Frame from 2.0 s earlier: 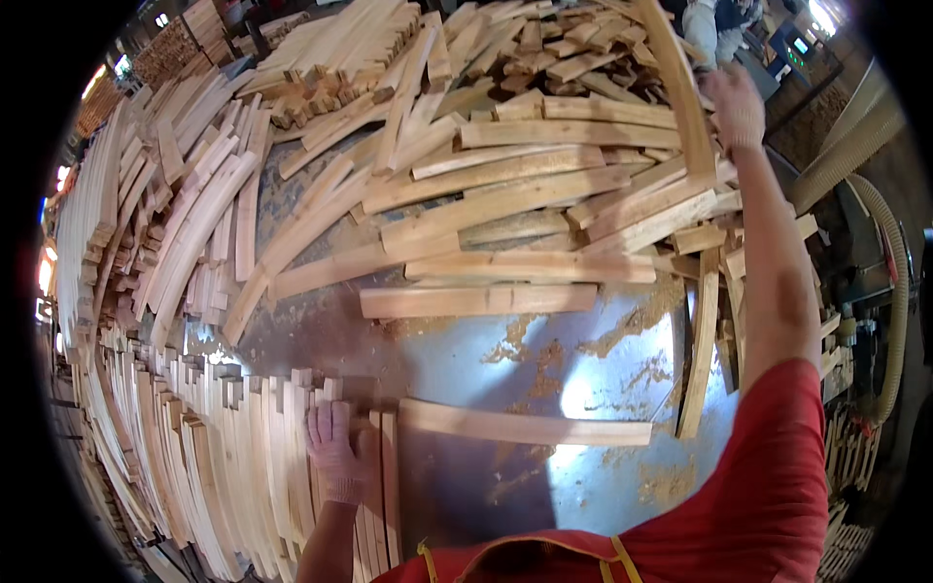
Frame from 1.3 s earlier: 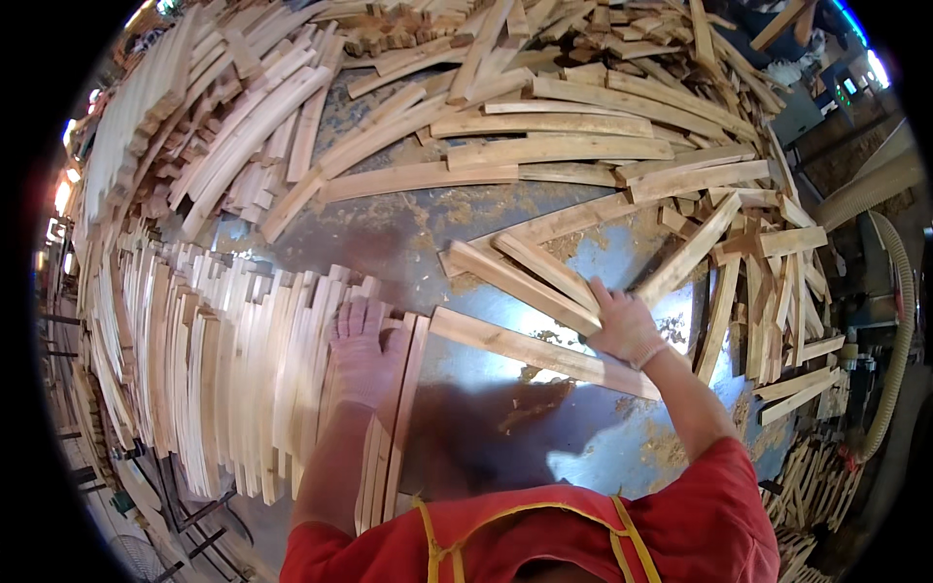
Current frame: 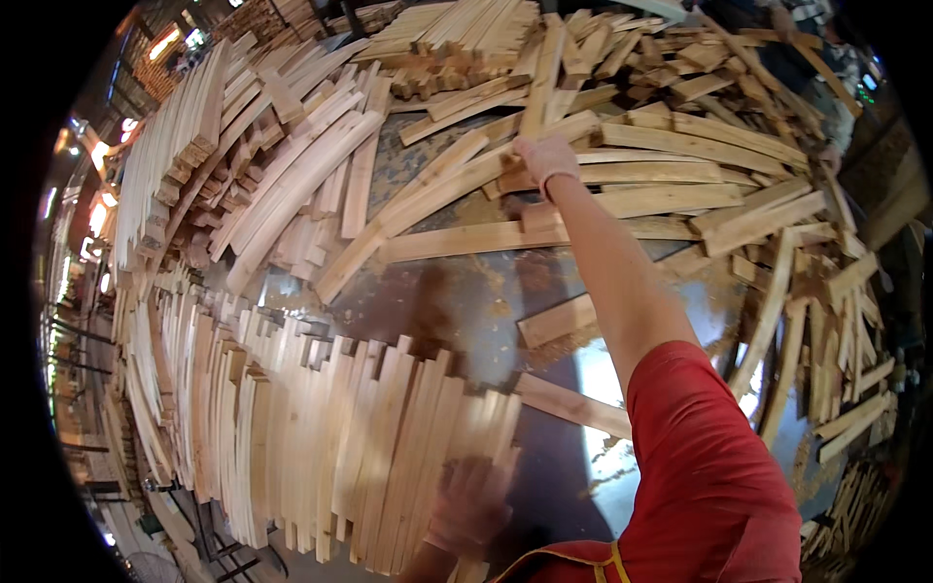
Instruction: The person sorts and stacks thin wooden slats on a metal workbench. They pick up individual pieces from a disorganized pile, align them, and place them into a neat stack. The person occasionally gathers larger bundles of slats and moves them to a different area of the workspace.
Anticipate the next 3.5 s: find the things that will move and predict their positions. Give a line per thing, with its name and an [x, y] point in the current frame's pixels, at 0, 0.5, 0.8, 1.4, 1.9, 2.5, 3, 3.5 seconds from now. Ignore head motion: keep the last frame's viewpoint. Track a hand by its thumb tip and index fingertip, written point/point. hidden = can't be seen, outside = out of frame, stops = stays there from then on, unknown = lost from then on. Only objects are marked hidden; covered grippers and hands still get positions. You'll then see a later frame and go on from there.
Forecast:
pale curved wooden slat: [580, 407] [580, 407] [580, 407] [580, 407] [639, 452] [534, 486] hidden hidden
broad curved wooden slat: [641, 201] [641, 201] [615, 203] [552, 297] [513, 519] hidden hidden hidden
large bundle of aligned slats: hidden hidden hidden hidden [449, 505] [471, 502] [527, 473] [559, 474]
left hand: [507, 507]/[499, 468] [502, 503]/[497, 467] [500, 506]/[498, 465] [510, 497]/[508, 455] [439, 541]/[410, 518] [386, 557]/[400, 540] [460, 499]/[430, 475] [470, 516]/[421, 459]
right hand: [519, 142]/[540, 149] [639, 86]/[635, 78] [613, 221]/[601, 178] [603, 361]/[593, 297] [590, 445]/[595, 412] [531, 471]/[532, 455] [556, 462]/[576, 429] [586, 489]/[632, 396]

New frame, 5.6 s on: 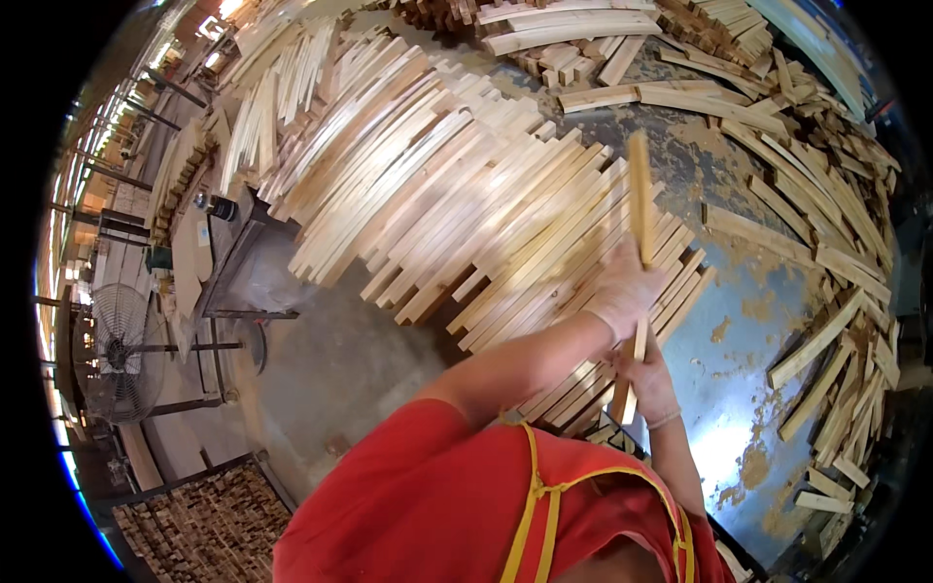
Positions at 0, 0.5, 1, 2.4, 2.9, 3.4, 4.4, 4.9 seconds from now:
large bundle of aligned slats: [590, 306] [590, 306] [589, 308] [587, 282] [587, 282] [585, 296] [619, 296] [617, 310]
narrow wooden slat: [640, 233] [460, 187] hidden hidden hidden hidden hidden hidden
left hand: [662, 273]/[639, 234] [427, 227]/[427, 203] [453, 330]/[452, 336] [285, 138]/[277, 138] [331, 227]/[324, 209] [467, 329]/[467, 327] [513, 277]/[481, 256] [568, 292]/[558, 268]
right hand: [621, 370]/[643, 315] [685, 338]/[721, 320] [628, 355]/[663, 343] [631, 355]/[673, 348] [621, 357]/[662, 347] [612, 347]/[645, 331] [681, 341]/[685, 338] [664, 359]/[672, 347]

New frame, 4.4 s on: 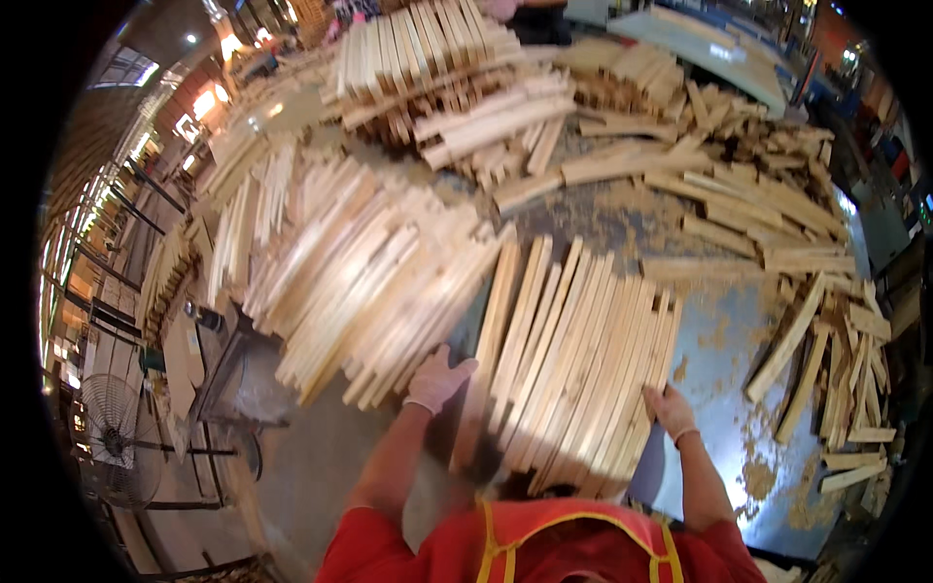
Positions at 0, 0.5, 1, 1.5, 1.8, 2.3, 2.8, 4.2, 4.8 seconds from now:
large bundle of aligned slats: [576, 364] [578, 378] [576, 357] [573, 363] [570, 360] [573, 256] [408, 58] [407, 43] [407, 43]
pale thin wooden slat: hidden hidden hidden hidden hidden hidden hidden [518, 171] [503, 316]
flat tan wooden slat: hidden hidden hidden hidden hidden hidden hidden [648, 256] [522, 326]
left hand: [474, 368]/[445, 353] [524, 371]/[514, 352] [519, 358]/[515, 343] [516, 355]/[513, 340] [509, 362]/[504, 341] [495, 253]/[486, 216] [348, 51]/[349, 63] [469, 192]/[478, 161] [467, 380]/[454, 362]
right hand: [644, 389]/[650, 385] [633, 410]/[641, 397] [628, 401]/[639, 389] [624, 401]/[646, 400] [626, 400]/[636, 392] [631, 301]/[642, 288] [476, 25]/[477, 25] [625, 282]/[632, 276] [490, 373]/[502, 365]

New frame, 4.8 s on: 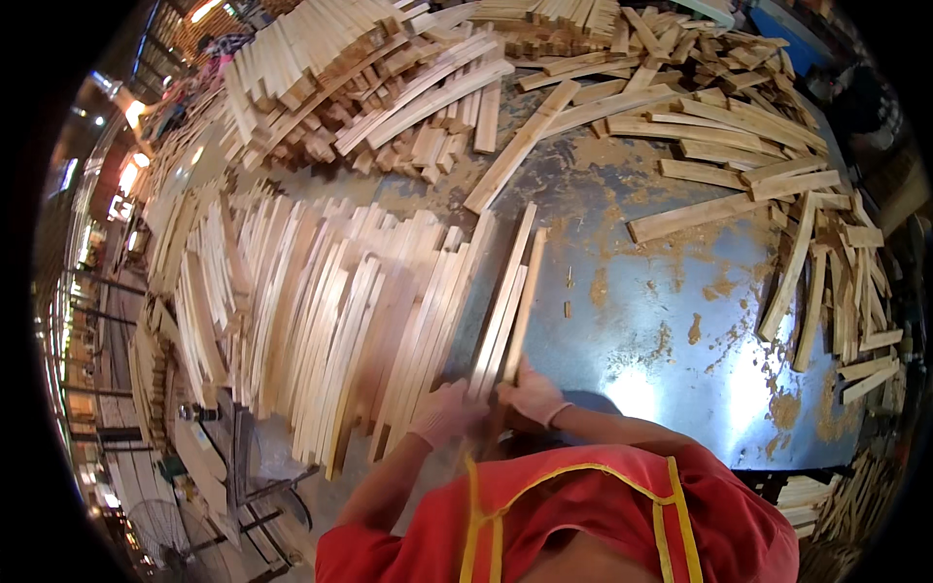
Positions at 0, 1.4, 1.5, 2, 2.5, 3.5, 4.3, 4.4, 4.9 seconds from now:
long flat wooden slat: [697, 216] [697, 231] [697, 231] [710, 238] [544, 328] hidden hidden hidden hidden
few pale wooden slats: [520, 146] [566, 105] [585, 98] [570, 157] [518, 326] hidden hidden hidden hidden
loose bunch of wooden slats: [707, 143] [707, 143] [707, 143] [707, 143] [707, 143] [737, 155] [733, 206] [739, 230] [753, 308]
left hand: [484, 402]/[464, 383] [527, 162]/[522, 119] [543, 144]/[543, 100] [549, 203]/[550, 184] [514, 424]/[502, 397] [683, 140]/[663, 114] [732, 179]/[692, 157] [742, 223]/[701, 191] [684, 407]/[678, 366]
right hand: [503, 381]/[511, 366] [689, 224]/[716, 224] [686, 224]/[715, 224] [696, 239]/[716, 235] [525, 385]/[545, 351] [762, 213]/[753, 214] [759, 234]/[761, 231] [758, 264]/[760, 257] [752, 413]/[771, 389]

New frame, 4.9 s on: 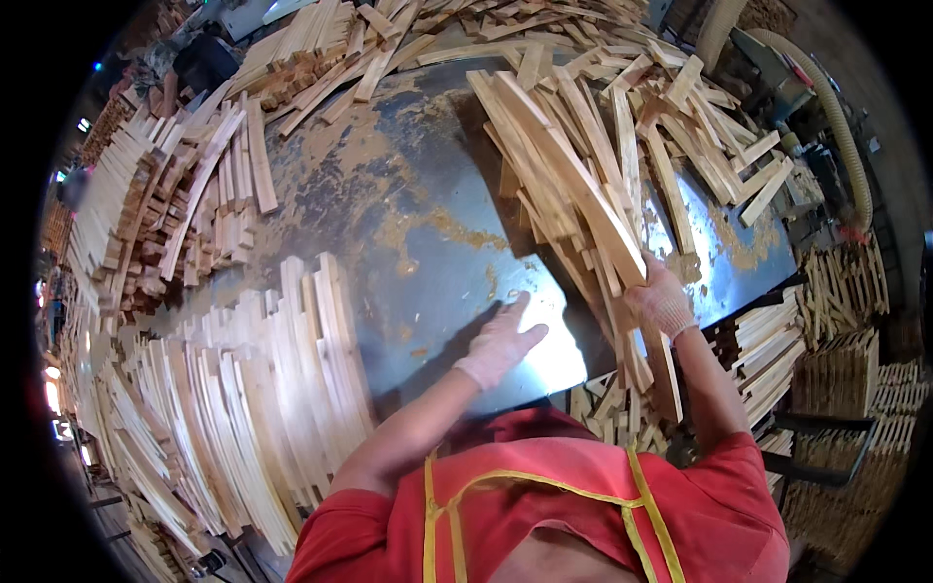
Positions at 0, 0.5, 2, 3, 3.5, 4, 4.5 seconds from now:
tan wooden slat: [576, 182] [409, 311] hidden hidden hidden hidden hidden
thin curved wooden slat: hidden [483, 357] [404, 325] hidden hidden hidden hidden
pale curved wooden slat: hidden hidden hidden [565, 140] [554, 150] [567, 160] [572, 65]
left hand: [544, 328]/[521, 294] [449, 353]/[434, 336] [427, 408]/[397, 382] [383, 401]/[341, 381] stops
right hand: [625, 291]/[634, 256] [497, 400]/[499, 348] [591, 243]/[604, 221] [609, 242]/[611, 207] [623, 250]/[632, 212] [577, 223]/[593, 189] [559, 98]/[566, 117]

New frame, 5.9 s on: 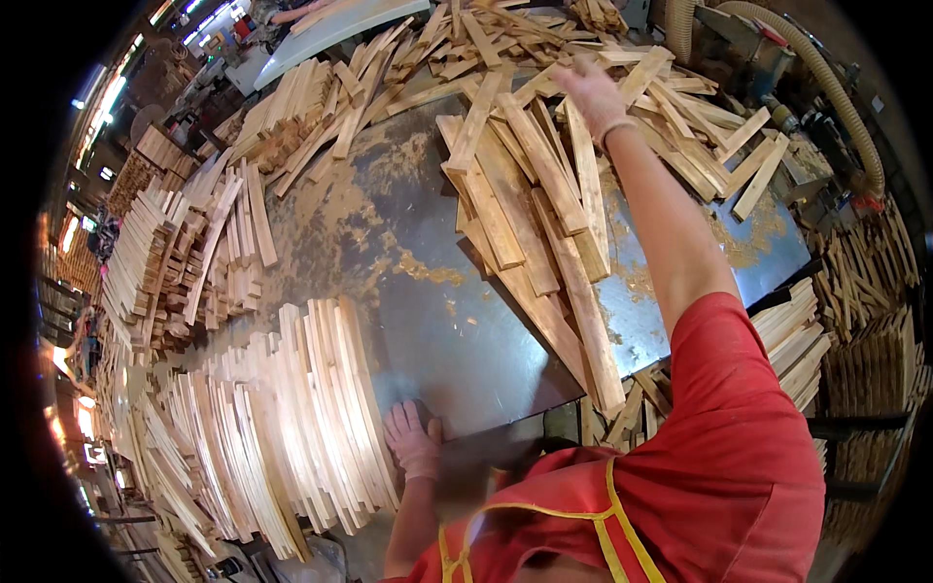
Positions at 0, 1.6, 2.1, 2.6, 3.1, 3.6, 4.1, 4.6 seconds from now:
small bunch of curved slats: hidden [556, 192] [513, 264] [383, 390] hidden hidden hidden hidden
long brown wooden slat: [532, 306] [532, 306] [532, 306] [532, 306] [434, 373] [385, 373] [384, 353] [384, 353]
few tan wooden slats: hidden hidden hidden hidden hidden [504, 231] [543, 238] [455, 376]
left hand: [435, 426]/[405, 405] [473, 448]/[445, 417] [478, 447]/[449, 415] [418, 433]/[386, 409] [421, 409]/[391, 388] [417, 413]/[391, 387] [416, 411]/[394, 384] [471, 439]/[476, 426]
right hand: [551, 84]/[566, 73] [582, 289]/[605, 260] [540, 388]/[545, 344] [467, 416]/[468, 384] [466, 447]/[478, 413] [483, 240]/[490, 188] [572, 286]/[573, 250] [481, 415]/[475, 406]

